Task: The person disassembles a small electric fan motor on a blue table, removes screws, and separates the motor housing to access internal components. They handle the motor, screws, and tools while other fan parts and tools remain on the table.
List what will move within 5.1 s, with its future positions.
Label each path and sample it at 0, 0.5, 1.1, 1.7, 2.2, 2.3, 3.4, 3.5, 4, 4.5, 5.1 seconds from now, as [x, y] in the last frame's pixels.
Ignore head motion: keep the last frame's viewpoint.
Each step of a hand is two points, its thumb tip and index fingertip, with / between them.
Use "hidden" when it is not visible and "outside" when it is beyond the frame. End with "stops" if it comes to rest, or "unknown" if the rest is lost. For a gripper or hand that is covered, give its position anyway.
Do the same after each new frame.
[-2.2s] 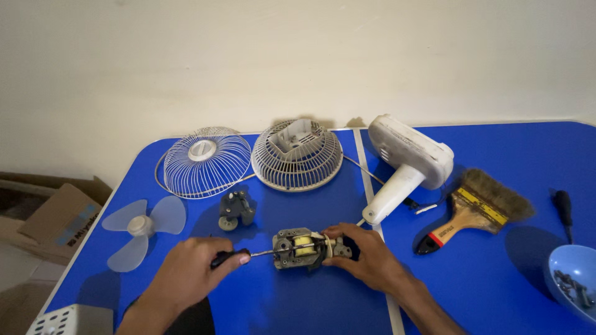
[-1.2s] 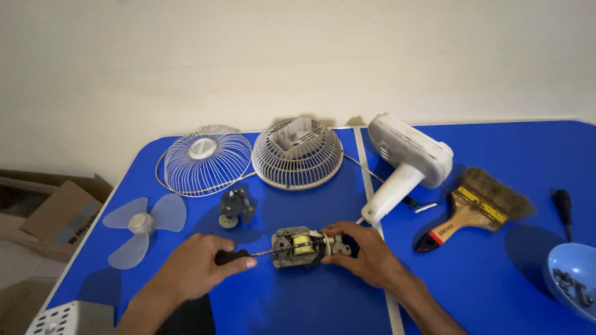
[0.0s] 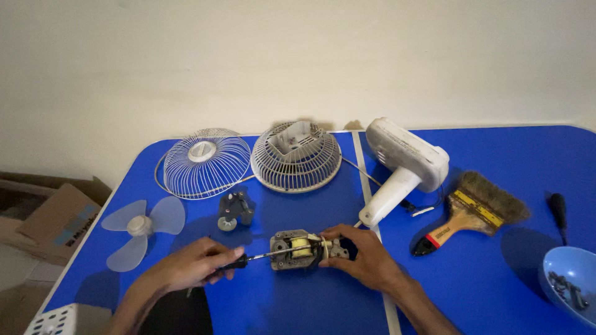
left hand: [243, 248]/[223, 280] [243, 260]/[226, 253] [217, 225]/[215, 282] [235, 258]/[219, 253] [239, 247]/[218, 283] [239, 243]/[212, 286] [240, 243]/[212, 282] [240, 244]/[211, 277] [239, 245]/[218, 265] [232, 254]/[221, 275] [240, 244]/[212, 279]

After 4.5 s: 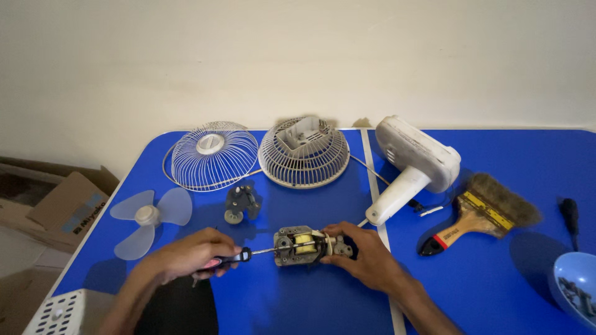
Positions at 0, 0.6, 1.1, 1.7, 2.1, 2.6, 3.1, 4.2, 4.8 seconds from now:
black and red screwdriver: [244, 254] [243, 258] [244, 258] [244, 256] [228, 259] [255, 239] [364, 257] [416, 265] [418, 259]
left hand: [240, 249]/[229, 270] [249, 240]/[220, 273] [249, 245]/[218, 276] [249, 241]/[222, 274] [233, 249]/[207, 283] [241, 244]/[256, 264] [371, 294]/[365, 268] [280, 236]/[276, 242] [290, 236]/[283, 245]
right hand: [324, 262]/[325, 234] [324, 262]/[323, 233] [323, 263]/[322, 234] [323, 262]/[325, 235] [323, 262]/[323, 229] [325, 264]/[332, 226] [371, 260]/[364, 258] [418, 278]/[423, 273] [428, 270]/[435, 250]

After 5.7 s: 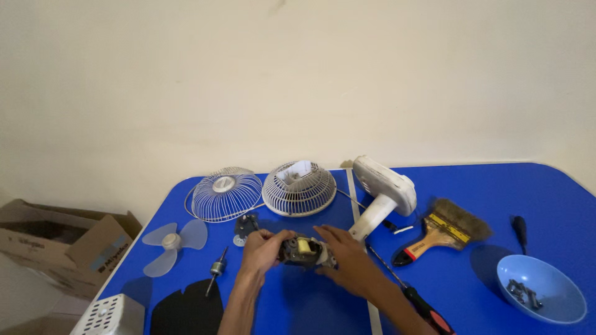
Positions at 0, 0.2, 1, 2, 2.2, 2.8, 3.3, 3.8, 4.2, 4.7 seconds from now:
fan motor with yellow coil: [302, 250] [308, 245] [329, 243] [341, 232] [339, 229] [352, 231] [347, 224] [350, 230] stops
left hand: [291, 231]/[285, 242] [301, 223]/[293, 234] [335, 216]/[318, 229] [336, 245]/[329, 214] [334, 246]/[328, 214] [348, 257]/[329, 233] [366, 277]/[356, 261] [255, 227]/[251, 222] [249, 234]/[229, 206] [266, 238]/[235, 213]
right hand: [318, 274]/[314, 226] [312, 269]/[315, 228] [320, 263]/[329, 221] [334, 259]/[327, 215] [336, 241]/[335, 210] [350, 231]/[353, 209] [337, 227]/[343, 211] [341, 234]/[344, 216] [343, 234]/[345, 219] [340, 240]/[342, 220]

